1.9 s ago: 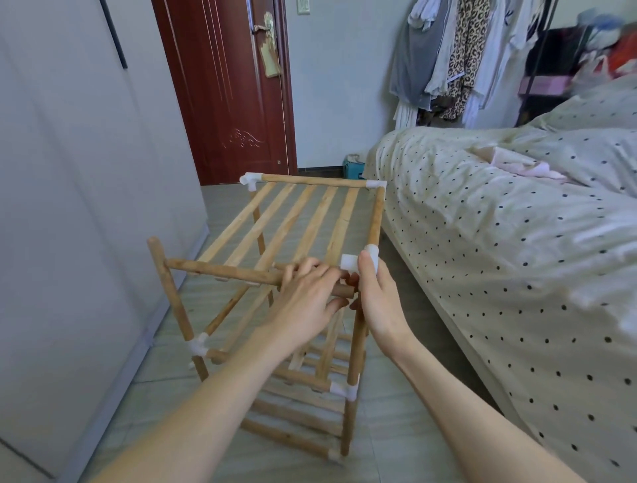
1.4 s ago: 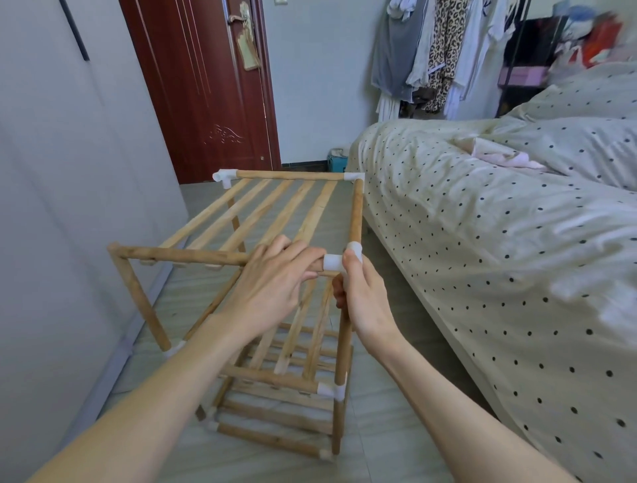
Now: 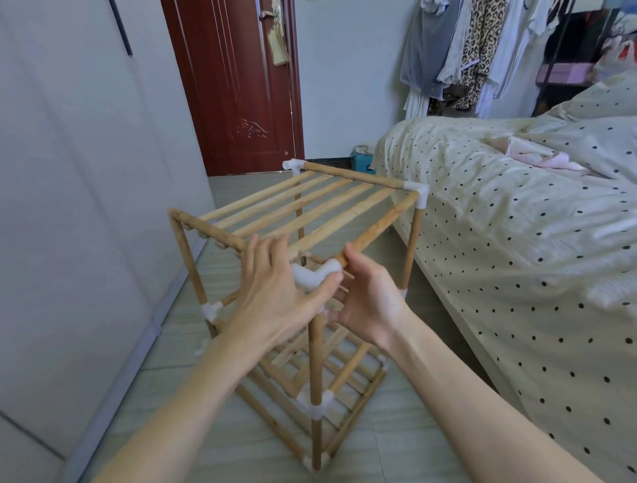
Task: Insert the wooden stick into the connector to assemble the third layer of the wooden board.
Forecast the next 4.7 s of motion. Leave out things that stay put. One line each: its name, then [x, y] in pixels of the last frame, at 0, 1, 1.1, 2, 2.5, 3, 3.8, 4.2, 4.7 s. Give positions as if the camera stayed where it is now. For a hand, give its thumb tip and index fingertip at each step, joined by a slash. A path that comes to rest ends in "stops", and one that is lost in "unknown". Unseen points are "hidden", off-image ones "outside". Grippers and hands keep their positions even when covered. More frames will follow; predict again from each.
wooden slatted rack: [304, 294] [312, 301] [309, 300] [287, 309] [287, 306] [287, 305] [287, 301] [303, 303] [315, 307]
left hand: [341, 275]/[289, 227] [202, 248]/[234, 255] [203, 239]/[240, 248] [204, 244]/[228, 255] [223, 294]/[217, 236] [220, 280]/[215, 239] [227, 284]/[231, 244] [281, 301]/[253, 236] [282, 242]/[267, 242]
right hand: [337, 247]/[331, 267] [226, 318]/[226, 256] [220, 317]/[215, 261] [223, 299]/[217, 262] [235, 308]/[226, 244] [226, 302]/[216, 255] [257, 302]/[232, 259] [266, 305]/[247, 237] [283, 290]/[281, 242]

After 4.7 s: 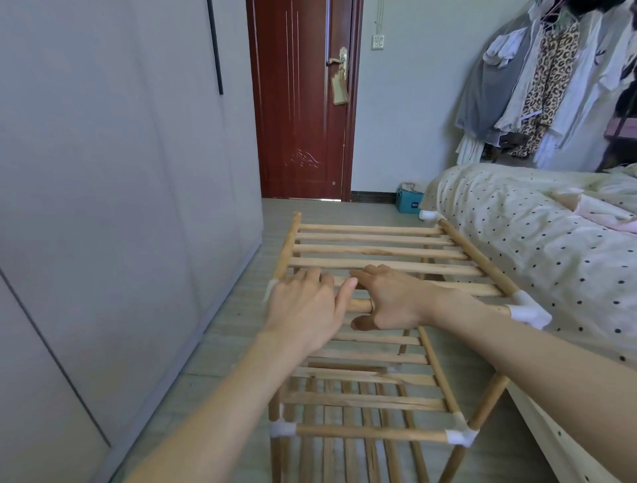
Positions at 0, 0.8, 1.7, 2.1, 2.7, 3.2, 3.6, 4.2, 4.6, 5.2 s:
wooden slatted rack: [373, 344] [378, 347] [376, 343] [356, 334] [337, 331] [350, 327] [352, 320] [371, 320] stops
white plastic three-way connector: hidden hidden hidden [237, 362] [237, 362] [237, 362] [237, 362] [237, 362] [237, 362] [227, 377]
left hand: [354, 278]/[333, 274] [344, 268]/[324, 290] [341, 269]/[321, 297] [384, 276]/[367, 309] [313, 294]/[325, 266] [303, 320]/[325, 273] [269, 321]/[284, 276] [166, 433]/[174, 399] [179, 457]/[182, 433] [182, 453]/[189, 431]
right hand: [344, 321]/[344, 275] [361, 308]/[367, 284] [359, 308]/[361, 279] [423, 285]/[425, 244] [391, 295]/[362, 272] [429, 281]/[421, 259] [350, 320]/[354, 271] [212, 421]/[211, 388] [219, 384]/[224, 369] [236, 374]/[235, 371]

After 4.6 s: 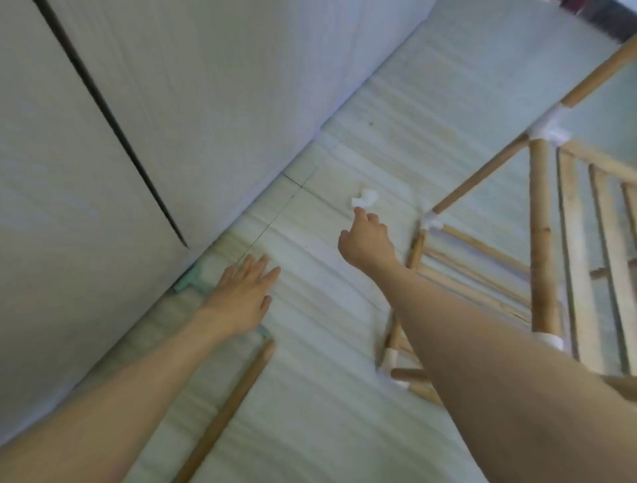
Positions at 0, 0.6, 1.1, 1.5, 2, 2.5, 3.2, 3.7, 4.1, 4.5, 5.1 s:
wooden slatted rack: [552, 254] [552, 254] [552, 254] [552, 254] [552, 254] outside outside hidden hidden hidden hidden
white plastic three-way connector: [364, 199] [345, 214] [324, 347] [401, 436] outside hidden hidden hidden hidden hidden hidden
left hand: [270, 291]/[276, 260] [272, 284]/[281, 257] [263, 374]/[244, 355] [241, 410]/[230, 401] unknown
right hand: [348, 229]/[357, 208] [359, 218]/[356, 211] [320, 351]/[327, 343] [392, 374]/[406, 421] unknown

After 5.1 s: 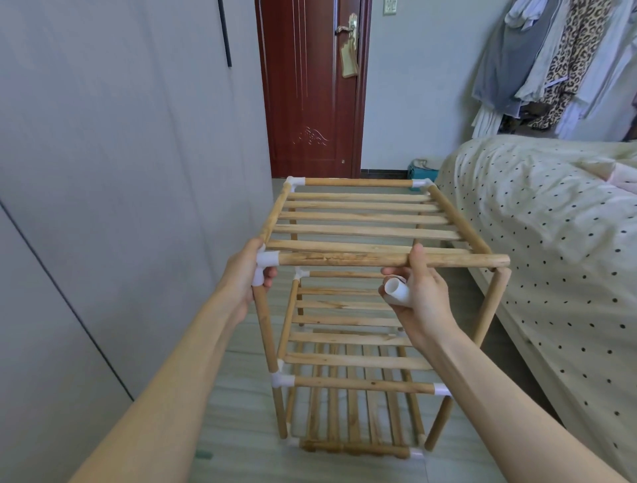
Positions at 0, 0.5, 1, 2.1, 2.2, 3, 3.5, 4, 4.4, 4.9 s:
wooden slatted rack: [358, 309] [360, 307] [363, 314] [376, 313] [376, 314] [365, 310] [360, 305] [341, 311] [340, 314] [326, 314]
wooden stick: [390, 260] [389, 255] [392, 256] [392, 258] [389, 257] [360, 251] [328, 243] [276, 242] [254, 240] [218, 244]
white plastic three-way connector: [397, 291] [387, 293] [518, 301] [525, 264] [521, 260] [471, 270] [399, 270] [347, 273] [301, 283] [261, 297]
left hand: [261, 239]/[274, 251] [254, 239]/[249, 243] [425, 261]/[429, 223] [424, 255]/[449, 234] [422, 253]/[447, 236] [419, 240]/[438, 238] [415, 270]/[379, 276] [356, 271]/[337, 281] [305, 274]/[291, 283] [292, 261]/[277, 297]
right hand: [413, 245]/[393, 263] [398, 237]/[373, 258] [569, 272]/[524, 280] [534, 254]/[528, 232] [525, 258]/[524, 231] [489, 266]/[473, 241] [386, 308]/[384, 312] [333, 312]/[337, 323] [331, 289]/[335, 252] [298, 287]/[309, 270]

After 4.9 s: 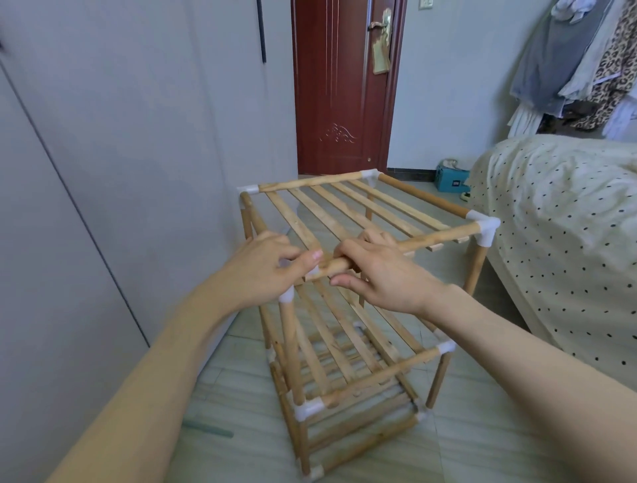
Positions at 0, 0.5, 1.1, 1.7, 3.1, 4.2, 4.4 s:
wooden slatted rack: [353, 304] [352, 303] [355, 302] [354, 300] [332, 296] [348, 290] [348, 290]
wooden stick: [260, 227] [257, 227] [259, 229] [254, 225] [234, 221] [244, 219] [245, 219]
white plastic three-way connector: [293, 282] [290, 283] [291, 272] [283, 256] [249, 258] [272, 269] [273, 267]
left hand: [325, 249]/[307, 284] [314, 250]/[305, 274] [306, 280]/[301, 273] [283, 259]/[293, 244] [249, 254]/[262, 233] [286, 263]/[293, 255] [285, 264]/[291, 252]
right hand: [327, 276]/[338, 261] [331, 275]/[338, 262] [329, 277]/[334, 262] [320, 267]/[328, 255] [280, 252]/[295, 245] [307, 260]/[319, 251] [307, 258]/[319, 249]

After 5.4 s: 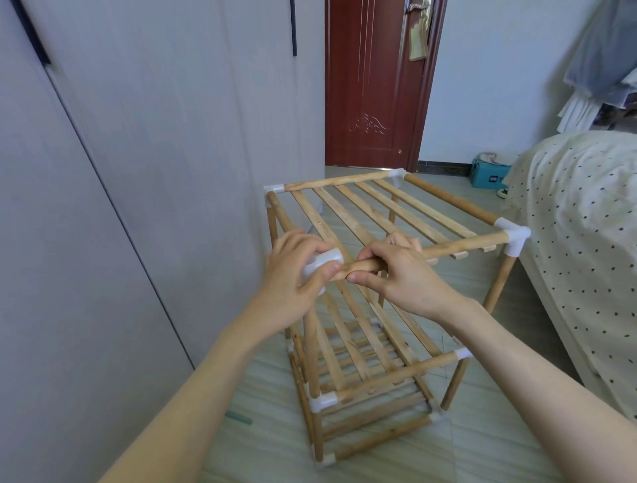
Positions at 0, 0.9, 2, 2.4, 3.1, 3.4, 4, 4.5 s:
wooden slatted rack: [373, 304] [379, 305] [382, 306] [388, 309] [394, 318] [392, 313] [387, 318] [390, 324]
wooden stick: [286, 223] [286, 222] [282, 226] [290, 226] [295, 223] [291, 231] [291, 235] [292, 237]
white plastic three-way connector: [320, 264] [309, 261] [295, 273] [294, 272] [299, 286] [302, 296] [316, 294] [318, 296]
left hand: [339, 262]/[335, 258] [311, 256]/[294, 244] [293, 264]/[304, 280] [312, 255]/[305, 283] [332, 278]/[333, 264] [335, 290]/[343, 287] [340, 289]/[348, 289] [338, 292]/[345, 294]
right hand: [343, 272]/[355, 264] [345, 272]/[356, 263] [341, 266]/[352, 258] [340, 274]/[356, 268] [335, 295]/[357, 278] [343, 295]/[364, 278] [349, 300]/[370, 286] [350, 306]/[372, 293]

